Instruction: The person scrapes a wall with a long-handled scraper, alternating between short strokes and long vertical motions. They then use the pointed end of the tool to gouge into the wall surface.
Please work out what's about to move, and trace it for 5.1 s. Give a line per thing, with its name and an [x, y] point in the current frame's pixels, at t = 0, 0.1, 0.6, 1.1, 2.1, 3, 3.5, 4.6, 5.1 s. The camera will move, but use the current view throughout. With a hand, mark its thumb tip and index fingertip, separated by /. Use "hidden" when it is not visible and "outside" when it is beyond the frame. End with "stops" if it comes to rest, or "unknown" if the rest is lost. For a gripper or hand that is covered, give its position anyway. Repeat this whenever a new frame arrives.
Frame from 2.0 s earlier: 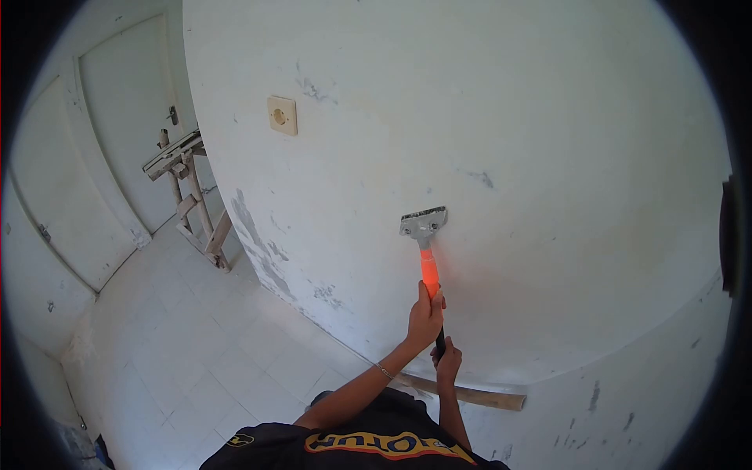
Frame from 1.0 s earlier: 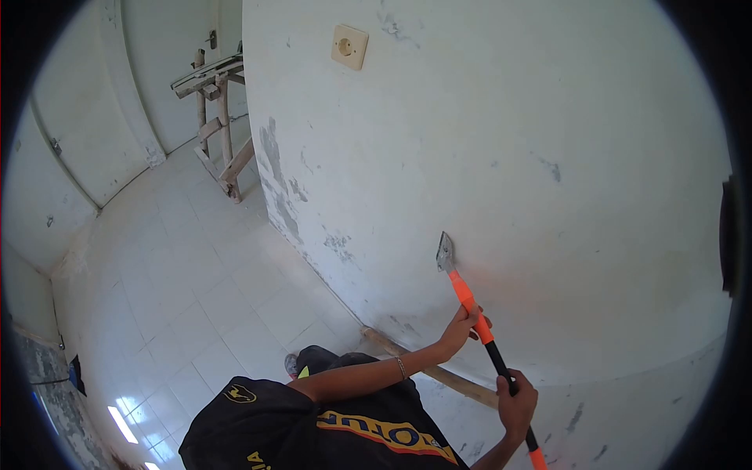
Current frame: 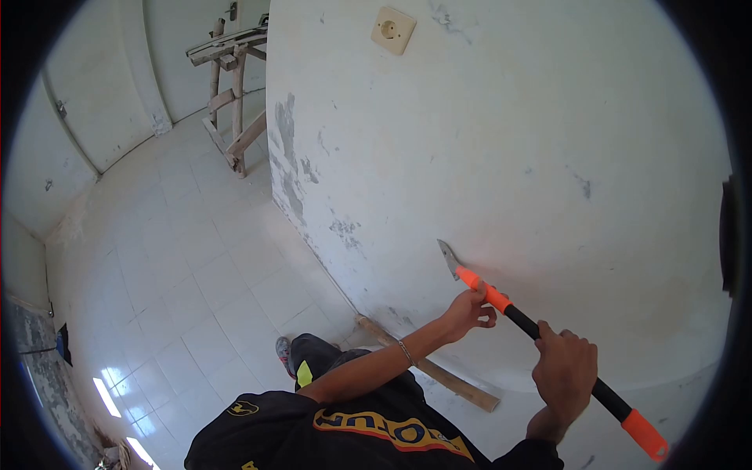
orange and black long-handled scraper: [526, 325] [513, 321] [535, 327] [524, 314] [481, 316] [482, 315] [490, 313] [443, 297] [425, 298]
left hand: [481, 277]/[492, 293] [471, 277]/[481, 293] [490, 281]/[501, 299] [480, 276]/[491, 293] [445, 278]/[451, 288] [443, 278]/[451, 289] [450, 280]/[458, 289] [417, 276]/[422, 278] [406, 273]/[410, 277]
right hand: [546, 345]/[548, 335] [528, 336]/[529, 323] [553, 340]/[552, 328] [544, 323]/[541, 311] [499, 328]/[491, 309] [496, 329]/[484, 310] [507, 329]/[492, 307] [464, 315]/[449, 294] [443, 316]/[430, 295]

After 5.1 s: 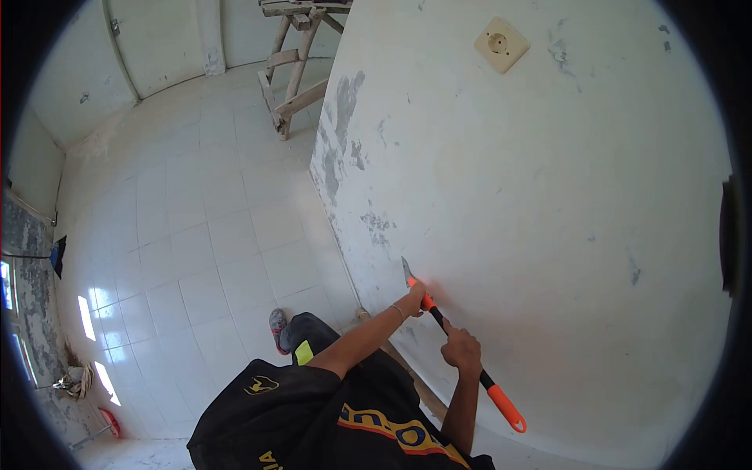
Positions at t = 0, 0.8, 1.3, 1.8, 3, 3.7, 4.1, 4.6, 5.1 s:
orange and black long-handled scraper: [442, 322] [433, 324] [509, 384] [538, 386] [531, 365] [512, 345] [497, 340] [503, 349] [496, 344]
left hand: [429, 290]/[431, 294] [423, 293]/[426, 295] [482, 338]/[483, 336] [505, 334]/[507, 338] [490, 307]/[491, 318] [476, 305]/[479, 310] [464, 303]/[468, 305] stops
right hand: [457, 348]/[450, 322] [443, 353]/[446, 330] outside/[568, 458] unknown

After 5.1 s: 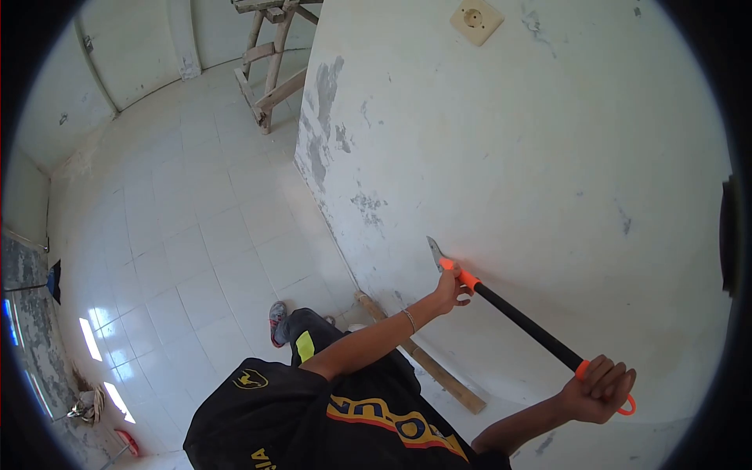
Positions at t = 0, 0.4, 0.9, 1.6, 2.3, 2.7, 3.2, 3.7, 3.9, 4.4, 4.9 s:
orange and black long-handled scraper: [499, 304] [495, 302] [498, 303] [486, 298] [462, 293] [453, 287] [439, 285] [444, 287] [433, 285] [486, 291] [480, 293]
left hand: [462, 266]/[468, 276] [458, 266]/[467, 277] [457, 267]/[465, 277] [446, 258]/[459, 271] [430, 256]/[441, 269] [423, 257]/[434, 267] [417, 259]/[426, 269] [415, 260]/[426, 271] [409, 259]/[419, 272] [455, 269]/[463, 289] [448, 265]/[456, 287]
right hand: [630, 379]/[611, 397] [627, 370]/[609, 389] [624, 371]/[607, 388] [606, 359]/[591, 378] [557, 344]/[548, 363] [542, 332]/[534, 350] [515, 324]/[512, 343] [506, 318]/[503, 335] [486, 310]/[485, 326] [620, 320]/[607, 350] [590, 325]/[581, 352]

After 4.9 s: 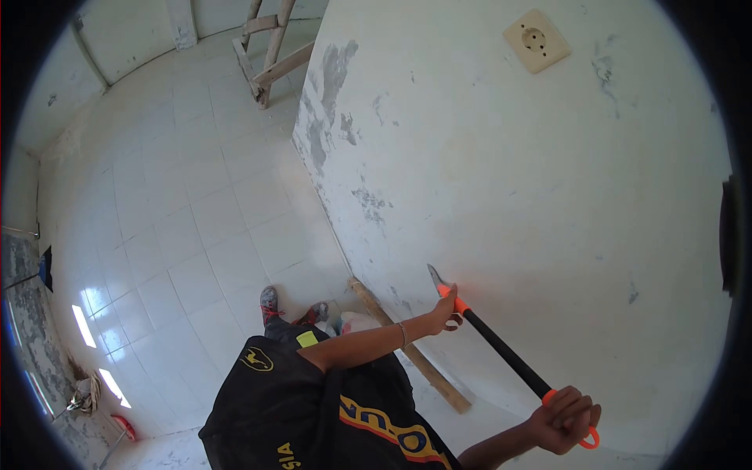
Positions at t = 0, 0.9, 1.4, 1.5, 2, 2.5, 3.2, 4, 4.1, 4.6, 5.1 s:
orange and black long-handled scraper: [485, 330] [389, 344] [379, 353] [378, 353] [370, 366] [389, 386] [421, 418] [398, 381] [402, 379] [414, 357] [416, 366]
left hand: [452, 283]/[458, 304] [222, 298]/[231, 305] [229, 304]/[233, 313] [234, 299]/[235, 308] [230, 299]/[226, 305] [243, 284]/[238, 289] [320, 319]/[312, 320] [468, 399]/[455, 399] [472, 396]/[461, 394] [478, 353]/[471, 354] [475, 354]/[466, 358]
right hand: [579, 401]/[566, 418] [481, 386]/[470, 402] [435, 383]/[426, 398] [435, 386]/[425, 400] [417, 396]/[404, 408] [423, 405]/[407, 417] [458, 450]/[440, 457] [349, 416]/[349, 411] [348, 406]/[349, 402] [373, 396]/[371, 391] [381, 404]/[380, 402]

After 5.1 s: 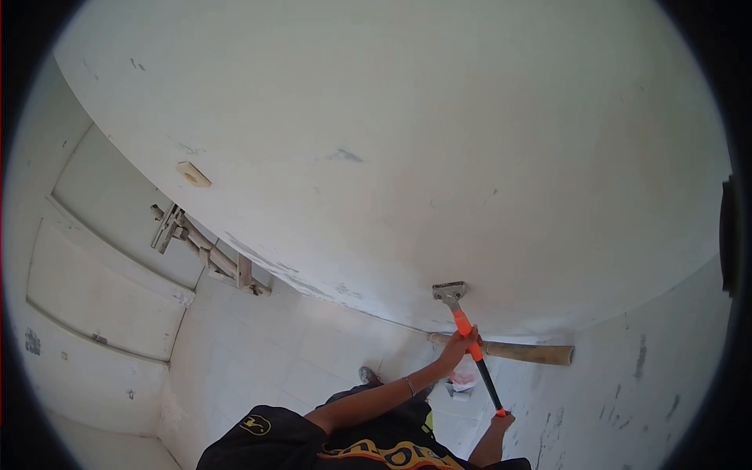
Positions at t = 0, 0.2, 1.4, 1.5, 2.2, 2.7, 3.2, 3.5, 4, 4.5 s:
orange and black long-handled scraper: [482, 367] [474, 356] [476, 350] [475, 349] [463, 344] [470, 342] [477, 347] [471, 344] [462, 342] [465, 348]
left hand: [475, 326]/[476, 335] [467, 320]/[470, 326] [459, 319]/[461, 324] [457, 318]/[459, 323] [439, 312]/[445, 319] [451, 312]/[454, 317] [459, 315]/[462, 320] [454, 312]/[458, 318] [451, 312]/[453, 317] [457, 314]/[458, 320]
right hand: [510, 412]/[508, 411] [506, 399]/[506, 397] [520, 394]/[516, 392] [519, 393]/[514, 389] [511, 389]/[505, 387] [513, 382]/[505, 380] [517, 388]/[508, 386] [513, 385]/[504, 385] [500, 383]/[488, 384] [494, 388]/[483, 389]

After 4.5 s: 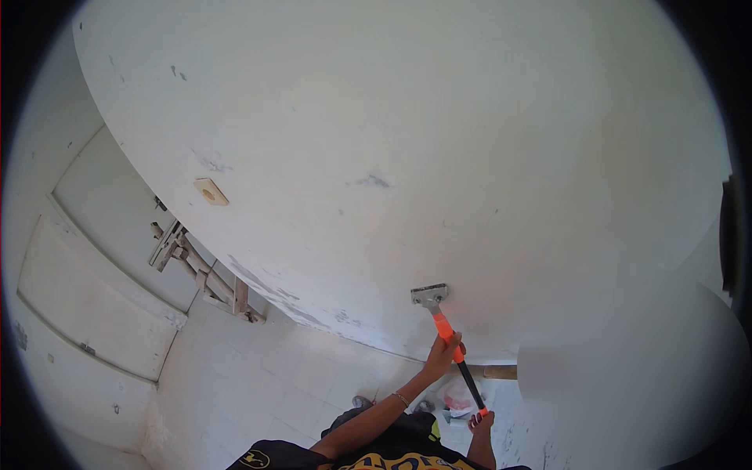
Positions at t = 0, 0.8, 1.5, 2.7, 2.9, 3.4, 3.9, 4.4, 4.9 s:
orange and black long-handled scraper: [463, 368] [451, 353] [459, 357] [469, 355] [472, 346] [499, 352] [520, 348] [636, 274] [658, 148]
left hand: [456, 331]/[457, 337] [445, 315]/[446, 321] [453, 308]/[450, 321] [462, 297]/[460, 323] [462, 290]/[462, 317] [474, 293]/[486, 306] [455, 264]/[485, 270] [440, 176]/[514, 206] [408, 159]/[526, 168]
right hand: [492, 408]/[481, 410] [486, 402]/[475, 404] [489, 400]/[480, 408] [497, 413]/[488, 420] [506, 407]/[495, 416] [511, 368]/[511, 368] [544, 365]/[545, 364] [710, 297]/[719, 276] unknown

